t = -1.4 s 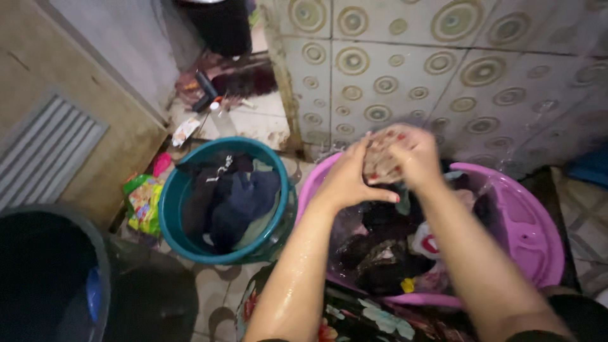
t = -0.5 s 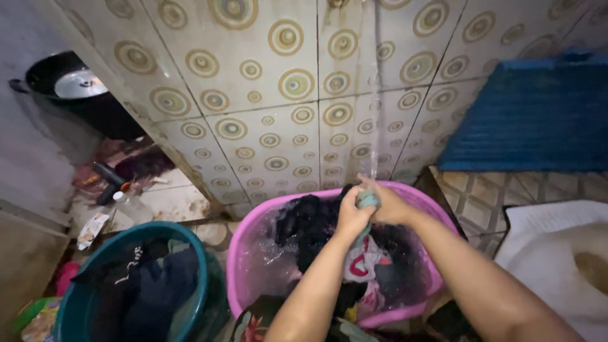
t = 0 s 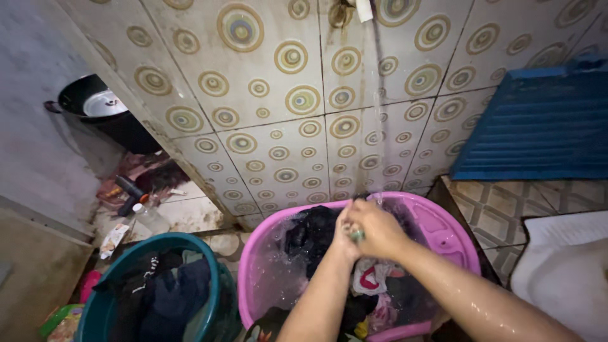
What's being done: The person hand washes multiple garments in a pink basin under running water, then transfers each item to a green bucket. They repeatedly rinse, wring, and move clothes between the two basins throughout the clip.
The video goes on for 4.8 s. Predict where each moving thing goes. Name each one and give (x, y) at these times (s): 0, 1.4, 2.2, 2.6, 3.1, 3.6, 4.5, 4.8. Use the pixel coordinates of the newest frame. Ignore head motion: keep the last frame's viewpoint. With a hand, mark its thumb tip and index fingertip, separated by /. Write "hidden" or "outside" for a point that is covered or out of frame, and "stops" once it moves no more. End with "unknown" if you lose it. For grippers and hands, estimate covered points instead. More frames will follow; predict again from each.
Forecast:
teal and floral garment: (355, 233) (373, 223) (367, 264) (313, 271) (187, 262) (168, 337) stops
white garment with red trim: (371, 277) (371, 277) (371, 277) (371, 277) (371, 277) (371, 277) (354, 277) (348, 249)
left hand: (350, 202)/(369, 207) (371, 219)/(383, 221) (376, 255)/(376, 252) (333, 280)/(328, 283) (176, 291)/(133, 281) (301, 295)/(288, 258) (344, 294)/(340, 264) (348, 264)/(347, 232)
right hand: (362, 232)/(352, 220) (358, 196)/(348, 195) (334, 222)/(342, 232) (295, 260)/(305, 269) (245, 291)/(233, 269) (307, 303)/(304, 297) (371, 293)/(369, 282) (350, 260)/(348, 252)

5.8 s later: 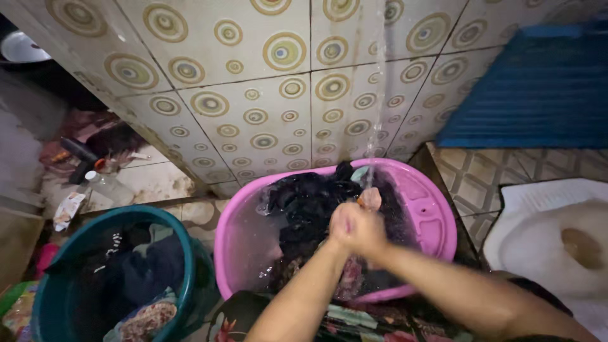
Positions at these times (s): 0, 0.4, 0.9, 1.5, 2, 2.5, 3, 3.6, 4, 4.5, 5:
white garment with red trim: (350, 226) (358, 229) (356, 240) (297, 247) (247, 253) (82, 321) stops
peach garment with orange trim: (370, 199) (370, 199) (370, 199) (370, 199) (370, 199) (370, 199) (364, 200) (352, 204) (415, 152) (370, 199) (359, 213)
left hand: (354, 204)/(364, 199) (349, 206)/(367, 200) (344, 203)/(354, 209) (327, 225)/(318, 242) (210, 245)/(217, 263) (236, 251)/(200, 225) (326, 247)/(303, 218) (363, 237)/(346, 199) (379, 199)/(383, 187) (363, 198)/(358, 184) (364, 207)/(354, 193)
right hand: (354, 202)/(358, 195) (359, 204)/(363, 185) (342, 205)/(354, 193) (306, 261)/(303, 247) (221, 294)/(214, 271) (268, 204)/(272, 191) (340, 241)/(340, 233) (363, 206)/(360, 196) (462, 142)/(455, 129) (375, 198)/(373, 187) (356, 234)/(346, 213)

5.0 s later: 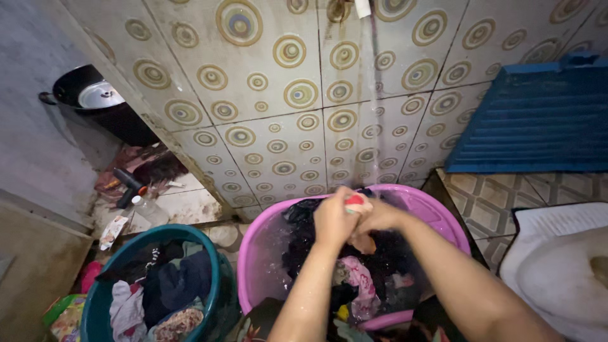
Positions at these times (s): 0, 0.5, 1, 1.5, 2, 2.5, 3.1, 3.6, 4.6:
peach garment with orange trim: (359, 217) (358, 190) (353, 233) (368, 215) (357, 209) (334, 254) (159, 277) (131, 319) (131, 319)
left hand: (359, 207)/(351, 196) (343, 199)/(369, 219) (360, 200)/(364, 208) (368, 208)/(390, 205) (356, 224)/(376, 213) (353, 260)/(350, 248) (153, 297)/(105, 280) (163, 283)/(145, 271) (329, 248)/(316, 225)
right hand: (358, 237)/(349, 218) (355, 203)/(358, 198) (355, 240)/(356, 236) (374, 191)/(366, 188) (365, 187)/(336, 185) (324, 236)/(319, 239) (162, 273)/(153, 246) (161, 326)/(157, 319) (326, 264)/(332, 263)

